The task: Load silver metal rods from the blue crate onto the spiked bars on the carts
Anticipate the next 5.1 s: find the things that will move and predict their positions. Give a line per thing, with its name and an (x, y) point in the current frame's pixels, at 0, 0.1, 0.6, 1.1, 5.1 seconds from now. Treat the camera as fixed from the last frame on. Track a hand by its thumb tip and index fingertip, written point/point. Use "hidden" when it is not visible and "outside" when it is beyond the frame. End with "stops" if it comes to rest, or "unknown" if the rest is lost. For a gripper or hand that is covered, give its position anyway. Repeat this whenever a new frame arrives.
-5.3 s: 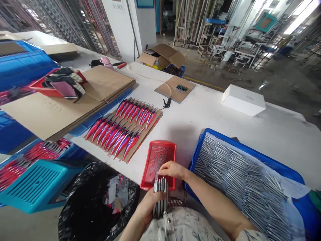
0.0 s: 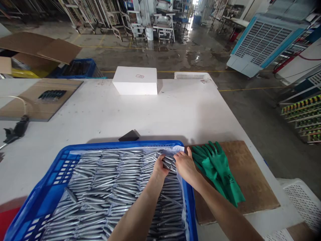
bundle of silver metal rods: (168, 162) (169, 160) (172, 156) (166, 161) hidden
left hand: (164, 153)/(167, 154) (166, 151)/(169, 152) (171, 151)/(172, 153) (155, 175)/(154, 171) unknown
right hand: (178, 161)/(175, 163) (179, 161)/(174, 158) (178, 163)/(173, 157) (172, 156)/(169, 155) unknown

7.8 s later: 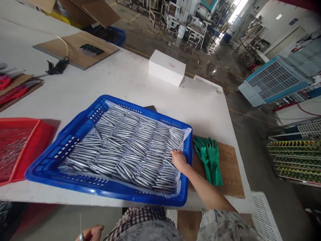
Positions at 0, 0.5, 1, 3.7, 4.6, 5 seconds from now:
right hand: (174, 156)/(171, 155) (164, 135)/(162, 136) (145, 157)/(143, 153) unknown

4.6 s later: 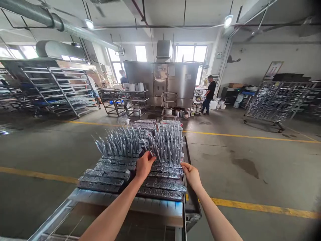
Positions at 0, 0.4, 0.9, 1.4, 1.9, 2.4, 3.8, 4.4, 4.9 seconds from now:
bunch of silver rods with wire tips: (149, 153) (145, 148) (148, 149) (161, 155) (162, 155) (163, 157) (148, 189) (143, 199) (138, 200)
left hand: (155, 157)/(154, 157) (151, 148)/(151, 151) (156, 151)/(154, 154) (166, 157)/(166, 159) (166, 157)/(166, 155) (170, 157)/(168, 160) (149, 177)/(150, 178) (150, 191)/(150, 186) (144, 192)/(142, 194)
right hand: (183, 167)/(181, 166) (183, 166)/(180, 165) (183, 166)/(180, 165) (183, 166)/(180, 165) (183, 166)/(180, 165) (183, 167)/(180, 165) (179, 164)/(177, 164) (158, 202)/(156, 206) (178, 157)/(175, 155)

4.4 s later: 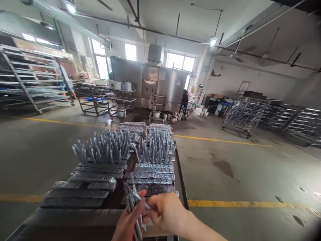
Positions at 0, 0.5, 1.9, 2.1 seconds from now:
left hand: (145, 201)/(143, 195) (138, 202)/(135, 205) (140, 206)/(138, 197) (140, 204)/(138, 194)
right hand: (153, 212)/(150, 216) (171, 163)/(168, 161) (166, 157)/(167, 160) (166, 158)/(166, 160)

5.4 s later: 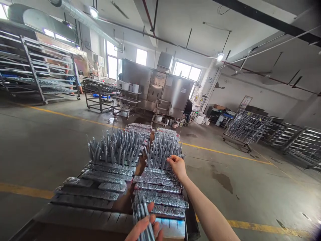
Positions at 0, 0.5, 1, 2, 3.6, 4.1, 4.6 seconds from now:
bunch of silver rods with wire tips: hidden (147, 226) (145, 228) (144, 231) (133, 237) hidden hidden
right hand: (168, 159)/(168, 162) (152, 205)/(156, 208) (164, 163)/(162, 163) (163, 162)/(162, 159) (155, 170)/(155, 173) unknown

